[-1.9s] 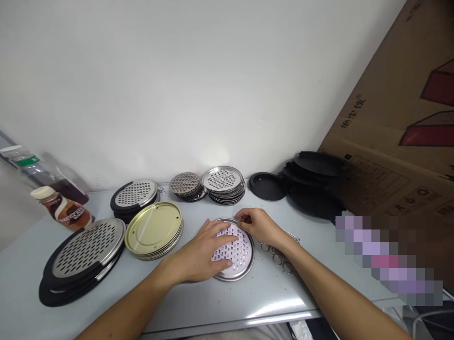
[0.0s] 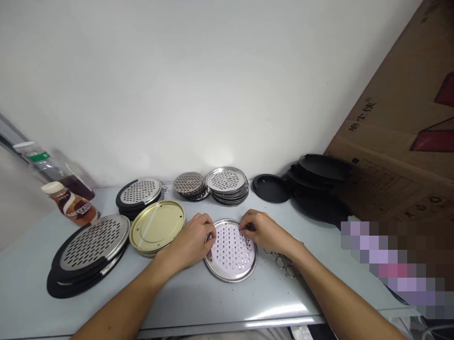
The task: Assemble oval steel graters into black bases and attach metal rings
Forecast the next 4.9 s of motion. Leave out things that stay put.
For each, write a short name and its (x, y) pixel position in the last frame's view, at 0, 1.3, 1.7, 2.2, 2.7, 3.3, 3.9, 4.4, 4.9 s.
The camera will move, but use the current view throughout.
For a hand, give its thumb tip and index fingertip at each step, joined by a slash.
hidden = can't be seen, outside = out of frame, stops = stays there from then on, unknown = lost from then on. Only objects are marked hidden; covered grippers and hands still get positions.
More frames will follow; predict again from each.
pale lilac perforated disc: (231, 249) (232, 248) (233, 252) (233, 253) (234, 254) (233, 254) (233, 257) stops
left hand: (214, 236)/(217, 241) (212, 237)/(215, 241) (213, 242)/(216, 245) (213, 247)/(215, 251) (219, 240)/(225, 232) (227, 264)/(229, 221) (225, 239)/(231, 226) (215, 238)/(231, 229) (218, 237)/(230, 229)
right hand: (245, 231)/(240, 233) (245, 229)/(242, 233) (245, 230)/(242, 235) (244, 232)/(242, 235) (243, 231)/(241, 236) (244, 220)/(238, 218) (240, 223)/(234, 224) (237, 223)/(231, 226) (237, 223)/(232, 227)

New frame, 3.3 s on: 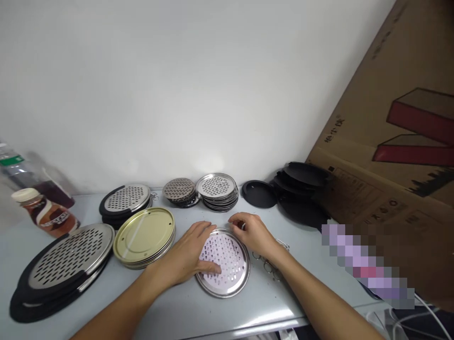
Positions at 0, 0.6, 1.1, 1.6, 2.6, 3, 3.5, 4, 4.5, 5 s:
perforated steel grater lid: (216, 185) (216, 185) (216, 185) (216, 185) (218, 185) (218, 184) (222, 181) (219, 174) (232, 240) (224, 256)
left hand: (217, 272)/(219, 227) (215, 246)/(221, 233) (204, 245)/(221, 235) (207, 244)/(220, 236) (210, 194)/(213, 198) (210, 198)/(214, 201) (215, 191)/(219, 193) (212, 184)/(218, 186) (200, 236)/(202, 236) (198, 251)/(195, 250)
right hand: (233, 226)/(228, 224) (229, 229)/(224, 230) (227, 229)/(221, 232) (226, 229)/(222, 233) (234, 221)/(230, 221) (234, 222)/(229, 222) (234, 223)/(229, 222) (233, 224)/(229, 222) (251, 224)/(245, 207) (238, 241)/(236, 231)

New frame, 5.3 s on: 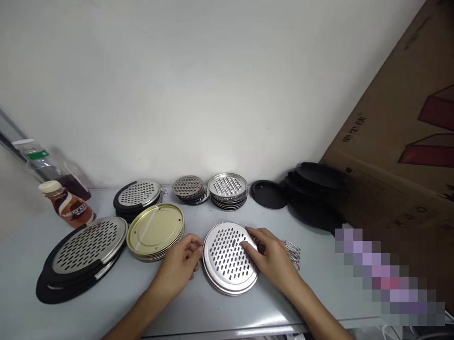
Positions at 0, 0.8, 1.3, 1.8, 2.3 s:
left hand: (204, 247)/(204, 248) (207, 286)/(209, 240) (210, 290)/(210, 239) (211, 294)/(213, 245) (211, 293)/(216, 243)
right hand: (245, 240)/(243, 228) (245, 287)/(241, 236) (245, 293)/(240, 235) (242, 298)/(236, 247) (240, 300)/(235, 245)

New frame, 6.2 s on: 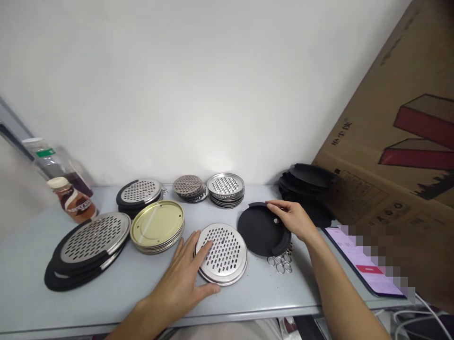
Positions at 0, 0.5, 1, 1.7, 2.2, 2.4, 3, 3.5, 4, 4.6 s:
perforated steel grater lid: (221, 251) (217, 248) (222, 242) (219, 243) (224, 245) (224, 245) (232, 226) hidden hidden hidden
round black base: (264, 230) (261, 230) (245, 242) (242, 246) (237, 250) (236, 251) (229, 239) (221, 255) (222, 253) (225, 255)
left hand: (214, 286)/(212, 241) (207, 276)/(205, 238) (208, 268)/(206, 235) (204, 265)/(207, 228) (211, 269)/(210, 228) (211, 268)/(211, 229) (207, 260)/(201, 217) (205, 254)/(209, 228) (205, 253)/(212, 240) (206, 253)/(213, 241)
right hand: (269, 205)/(265, 204) (266, 206)/(263, 204) (245, 216)/(240, 215) (247, 279)/(245, 222) (241, 282)/(242, 225) (237, 285)/(238, 230) (247, 250)/(244, 230) (244, 246)/(239, 234) (269, 229)/(263, 225) (267, 235)/(261, 234)

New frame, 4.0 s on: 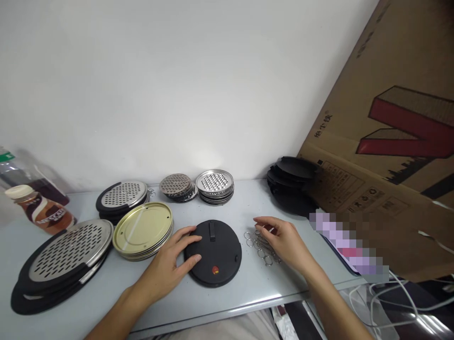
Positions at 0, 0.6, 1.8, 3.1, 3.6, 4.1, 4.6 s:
small metal ring: hidden hidden (246, 232) (219, 215) (209, 216) stops
small metal clip: hidden hidden (253, 229) (225, 198) (226, 206) (220, 212) (216, 219)
left hand: (196, 254)/(202, 240) (196, 254)/(204, 241) (245, 238)/(246, 231) (221, 213)/(221, 217) (212, 214)/(206, 220) (211, 219)/(214, 215) (211, 222)/(213, 216)
right hand: (258, 224)/(253, 220) (257, 230)/(252, 229) (261, 231)/(251, 226) (229, 200)/(223, 199) (227, 208)/(224, 205) (222, 211)/(219, 214) (218, 217)/(218, 219)

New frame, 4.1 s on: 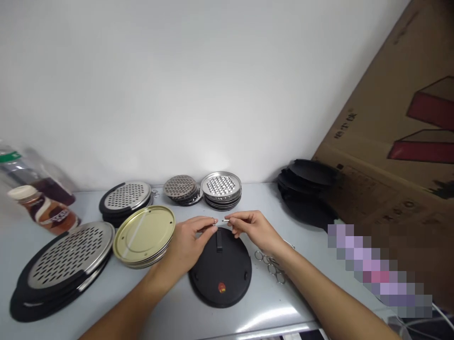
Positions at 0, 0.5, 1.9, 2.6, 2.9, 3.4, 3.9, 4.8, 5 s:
small metal ring: (216, 224) (216, 227) (217, 232) (218, 232) (218, 233) (218, 233) (218, 233) (223, 233) (219, 226)
small metal clip: (226, 220) (222, 228) (222, 233) (222, 232) (222, 232) (223, 233) (221, 236) (223, 228) (223, 226)
left hand: (216, 227)/(219, 222) (216, 230)/(218, 225) (215, 230)/(223, 227) (216, 229)/(220, 226) (217, 230)/(223, 227) (219, 230)/(224, 229) (211, 226)/(219, 225) (219, 234)/(228, 232) (215, 226)/(220, 225)
right hand: (228, 219)/(225, 221) (224, 227)/(224, 228) (219, 243)/(216, 238) (220, 237)/(216, 244) (223, 236)/(227, 253) (225, 236)/(231, 256) (224, 240)/(229, 258) (224, 236)/(219, 226) (225, 227)/(222, 225)

